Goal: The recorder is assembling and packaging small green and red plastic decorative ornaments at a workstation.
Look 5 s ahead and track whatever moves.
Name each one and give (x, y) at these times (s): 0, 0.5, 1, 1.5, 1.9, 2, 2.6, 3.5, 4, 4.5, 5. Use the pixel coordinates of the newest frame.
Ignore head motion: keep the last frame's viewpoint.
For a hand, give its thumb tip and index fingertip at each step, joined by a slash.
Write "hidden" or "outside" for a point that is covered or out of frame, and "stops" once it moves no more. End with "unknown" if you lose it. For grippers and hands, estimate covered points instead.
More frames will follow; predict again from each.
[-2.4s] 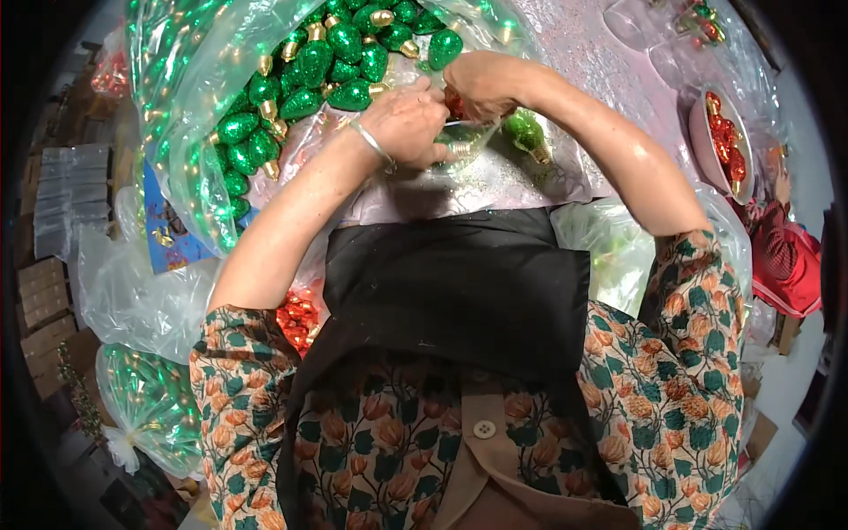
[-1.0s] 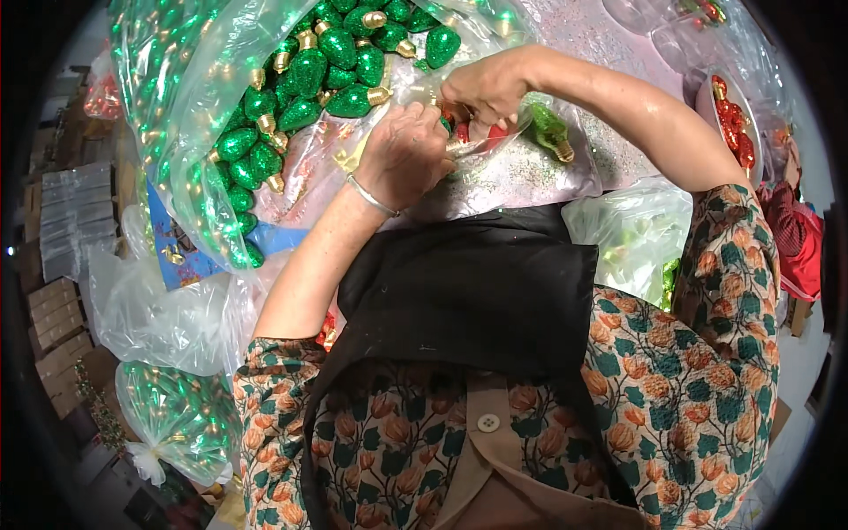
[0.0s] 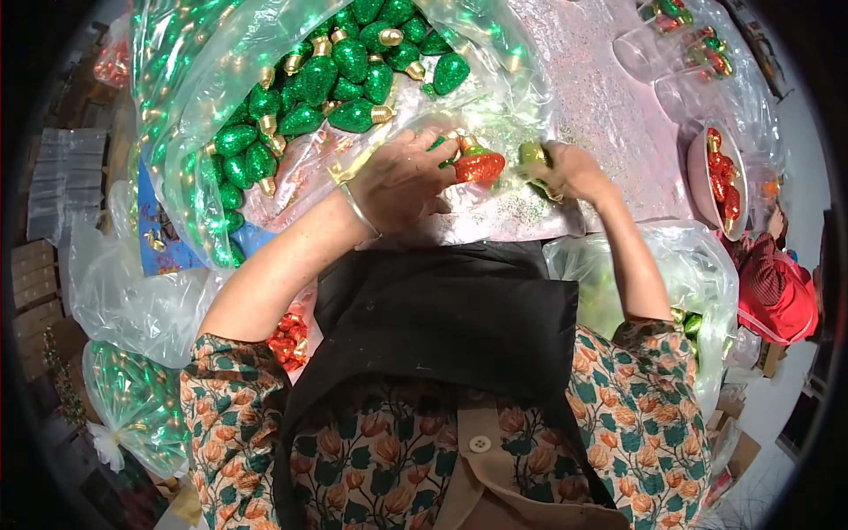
clear plastic cup: (474, 166) (472, 165) (456, 166) (454, 163) (439, 166) (442, 171) (414, 156) (440, 161) stops
dark green glitter bulb ornament: (441, 148) (433, 142) (427, 145) (420, 148) stops
lime glitter bulb ornament: (537, 164) (545, 87) (448, 134) (451, 128) (456, 135) stops
red glitter bulb ornament: hidden hidden hidden hidden hidden hidden hidden hidden hidden (324, 309) (224, 273)
dark green glitter bulb ornament: (449, 73) (449, 73) (449, 73) (449, 73) (449, 73) (449, 73) (449, 73) (449, 73) (435, 72) (487, 85) (502, 122)
left hand: (444, 204)/(457, 171) (436, 205)/(444, 169) (436, 199)/(435, 178) (439, 195)/(436, 179) (427, 144)/(453, 98) (433, 130)/(473, 74) (390, 147)/(422, 71) (252, 229)/(241, 214) (305, 326)/(301, 328) (330, 328)/(328, 324) (235, 290)/(215, 270)
right hand: (532, 164)/(550, 161) (536, 113)/(540, 77) (472, 142)/(442, 102) (470, 132)/(470, 122) (473, 161)/(479, 149) (471, 200)/(476, 188) (438, 185)/(438, 183) (655, 284)/(663, 284) (469, 78)/(444, 50) (504, 94)/(494, 77) (507, 135)/(520, 109)

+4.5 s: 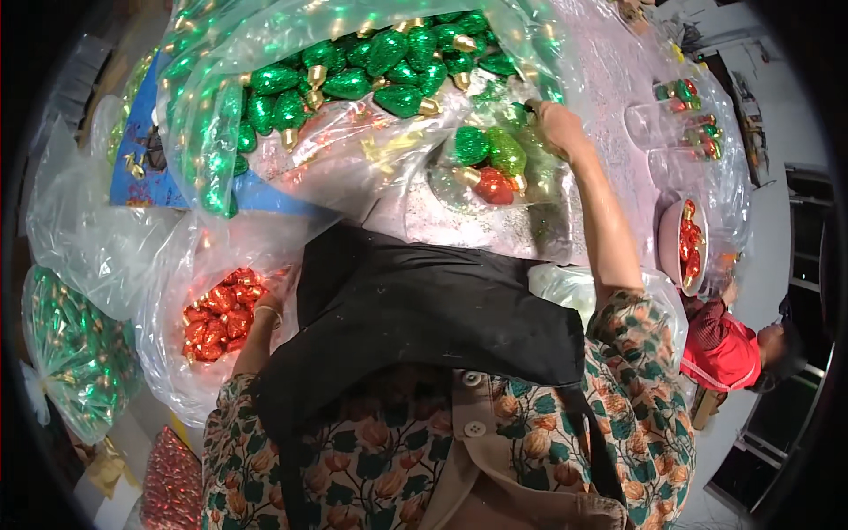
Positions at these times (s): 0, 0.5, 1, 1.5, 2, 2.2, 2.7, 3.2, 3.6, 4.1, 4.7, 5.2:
red glitter bulb ornament: (280, 281) (222, 206) (510, 136) (503, 117) (496, 119) (492, 117) (496, 120) (511, 121) (508, 113) (502, 106) (494, 107) (495, 110)
dark green glitter bulb ornament: (527, 114) (533, 151) (527, 162) (531, 165) (601, 118) (533, 121) (542, 123) (554, 115) (551, 116) (544, 119) (539, 106) (533, 108)
lime glitter bulb ornament: hidden (529, 177) (546, 175) (568, 173) (596, 171) (566, 158) (561, 136) (583, 129) (573, 135) (568, 143) (569, 124) hidden
left hand: (281, 302)/(280, 297) (230, 230)/(211, 200) (489, 150)/(519, 117) (485, 128)/(501, 96) (478, 126)/(489, 99) (483, 127)/(494, 98) (483, 125)/(491, 99) (500, 125)/(508, 104) (493, 114)/(500, 94) (492, 112)/(495, 92) (483, 111)/(493, 90) (488, 110)/(522, 91)
right hand: (538, 127)/(533, 110) (532, 164)/(550, 145) (524, 178)/(542, 153) (529, 180)/(542, 150) (587, 135)/(592, 106) (532, 140)/(541, 103) (540, 141)/(551, 110) (550, 134)/(563, 108) (543, 126)/(566, 100) (544, 135)/(572, 135) (543, 119)/(568, 111) (530, 119)/(540, 91)

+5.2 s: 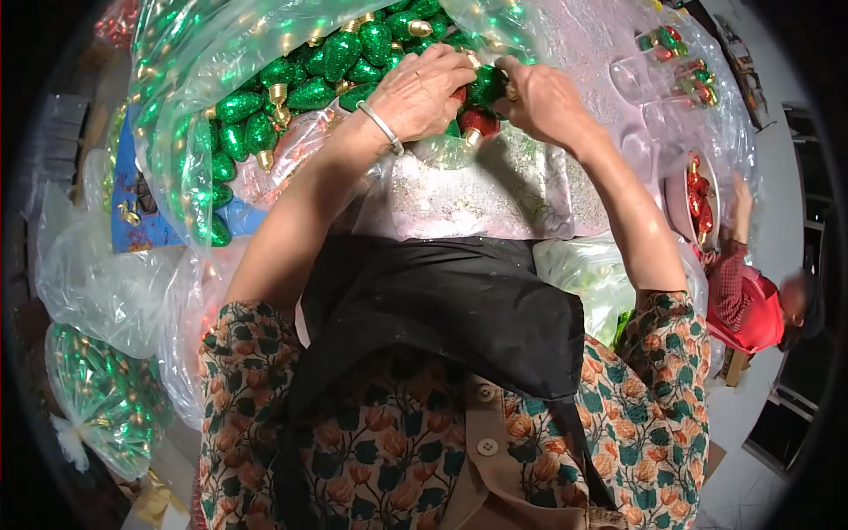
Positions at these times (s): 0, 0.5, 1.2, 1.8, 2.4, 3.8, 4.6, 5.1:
clear plastic cup: (450, 135) (450, 135) (450, 135) (450, 135) (457, 156) (609, 61) (587, 30) (587, 30)
red glitter bulb ornament: (458, 95) hidden hidden (452, 99) (458, 118) (636, 29) (601, 8) (601, 8)
dark green glitter bulb ornament: (486, 86) (502, 88) (502, 100) (502, 100) (502, 100) (656, 55) (611, 28) (611, 28)
lime glitter bulb ornament: hidden hidden (550, 158) (466, 119) (461, 158) (618, 39) (586, 12) (586, 12)
left hand: (450, 96)/(482, 70) (455, 107)/(474, 82) (457, 94)/(477, 62) (453, 91)/(478, 68) (480, 130)/(489, 92) (256, 215)/(256, 206) (352, 265)/(348, 255) (347, 276)/(344, 270)
right hand: (497, 96)/(503, 65) (499, 94)/(507, 84) (538, 149)/(553, 136) (502, 115)/(501, 101) (496, 156)/(502, 143) (627, 69)/(638, 62) (662, 130)/(667, 134) (645, 150)/(659, 158)

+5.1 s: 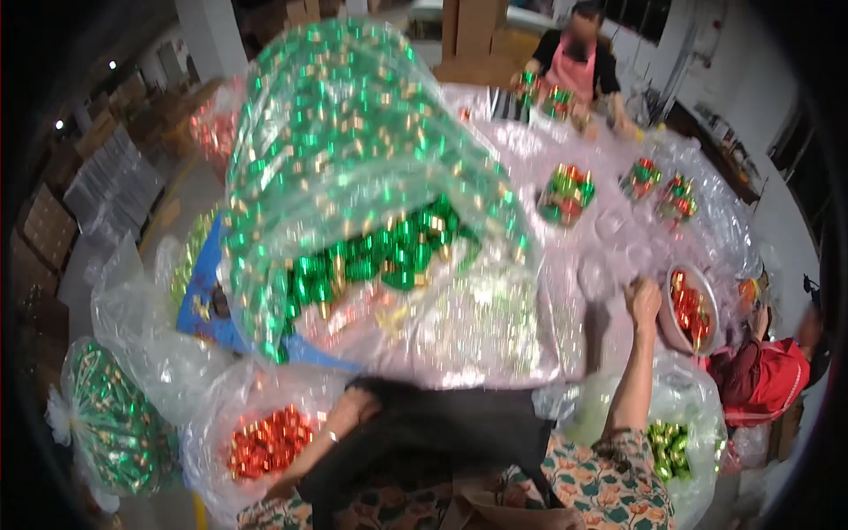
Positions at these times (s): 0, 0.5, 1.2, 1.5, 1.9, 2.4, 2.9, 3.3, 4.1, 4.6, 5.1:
clear plastic cup: (604, 278) (460, 336) (471, 322) (471, 322) (471, 322) (471, 322) (471, 322) (471, 322) (471, 322) (471, 322) (457, 333)
red glitter bulb ornament: hidden hidden hidden hidden (217, 390) (259, 361) (324, 317) (396, 270) (476, 300) (461, 311) (447, 321)
dark green glitter bulb ornament: hidden hidden hidden hidden (397, 276) (386, 276) (374, 276) (395, 220) (500, 291) (485, 322) (469, 320)
left hand: (375, 408)/(373, 404) (333, 403)/(333, 403) (290, 429)/(275, 424) (282, 418)/(273, 416) (227, 381)/(221, 376) (399, 278)/(405, 268) (380, 281)/(379, 263) (399, 228)/(382, 204) (492, 313)/(510, 277) (480, 340)/(499, 314) (443, 347)/(442, 336)
right hand: (623, 281)/(636, 283) (520, 339)/(531, 328) (627, 358)/(632, 331) (515, 352)/(514, 313) (663, 381)/(659, 391) (599, 423)/(583, 422) (600, 430)/(595, 428) (620, 432)/(617, 434) (593, 445)/(591, 445) (601, 434)/(600, 435) (559, 345)/(587, 277)

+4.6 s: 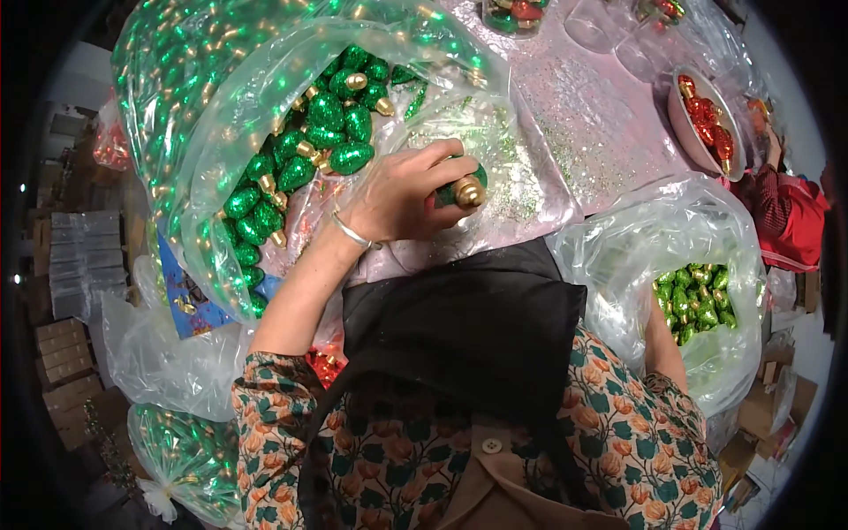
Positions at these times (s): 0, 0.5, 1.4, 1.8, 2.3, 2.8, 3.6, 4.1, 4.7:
clear plastic cup: (448, 185) (439, 199) (449, 217) (459, 224) (466, 211) (466, 201) (458, 196) (439, 206) (440, 215)
red glitter bulb ornament: (423, 178) (416, 194) (418, 226) (420, 223) (446, 203) (440, 185) (431, 181) (419, 199) (419, 199)
dark green glitter bulb ornament: (461, 183) (440, 187) hidden hidden (483, 207) (474, 201) (463, 208) (457, 212) (457, 212)
lime glitter bulb ornament: hidden (575, 163) (433, 217) (466, 242) (428, 238) stops
left hand: (462, 210)/(475, 168) (419, 232)/(412, 218) (407, 246)/(398, 237) (416, 254)/(415, 244) (417, 244)/(421, 237) (416, 236)/(424, 228) (423, 239)/(432, 227) (377, 250)/(392, 238) (244, 327)/(241, 322)
right hand: (638, 273)/(637, 273) (573, 196)/(590, 92) (448, 204)/(377, 174) (470, 221)/(453, 223) (450, 194)/(434, 186) (488, 193)/(475, 181) (473, 218)/(467, 205) (674, 292)/(679, 287) (667, 293)/(661, 291)

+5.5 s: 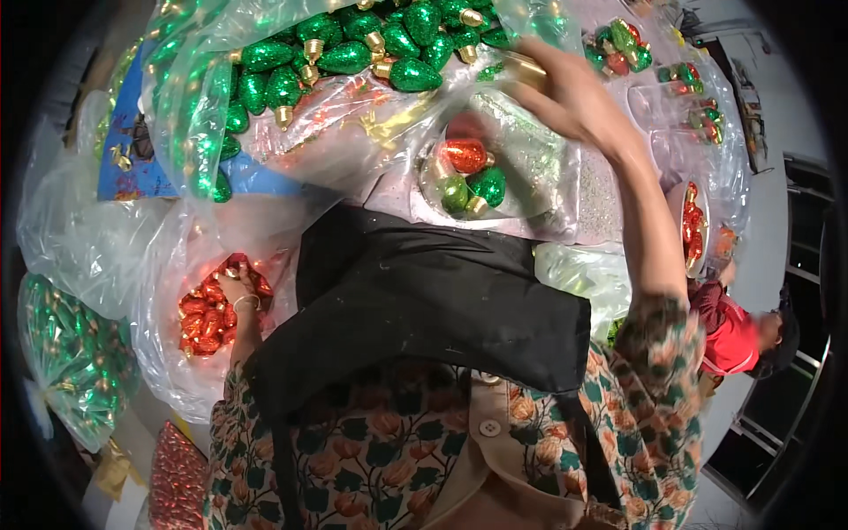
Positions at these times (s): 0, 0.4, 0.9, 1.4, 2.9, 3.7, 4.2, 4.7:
clear plastic cup: (464, 175) (464, 175) (464, 175) (468, 189) (461, 181) (454, 191) (443, 170) (450, 158)
red glitter bulb ornament: (236, 269) (206, 297) (527, 167) (492, 214) (458, 207) (470, 195) (477, 188) (491, 207)
dark green glitter bulb ornament: (413, 76) (425, 68) (590, 164) (541, 152) (482, 164) (450, 187) (443, 152) (444, 137)
lime glitter bulb ornament: hidden hidden (592, 228) (579, 203) (541, 214) (546, 234) (554, 213) (539, 196)
left hand: (244, 267)/(219, 274) (217, 282)/(206, 283) (537, 182)/(551, 142) (513, 217)/(497, 197) (469, 253)/(465, 244) (469, 248)/(477, 232) (489, 225)/(497, 201) (489, 230)/(471, 194)
right hand: (510, 85)/(516, 55) (429, 89)/(427, 60) (607, 184)/(597, 138) (559, 181)/(568, 127) (492, 180)/(516, 160) (482, 195)/(468, 176) (482, 161)/(477, 136) (480, 111)/(493, 92)

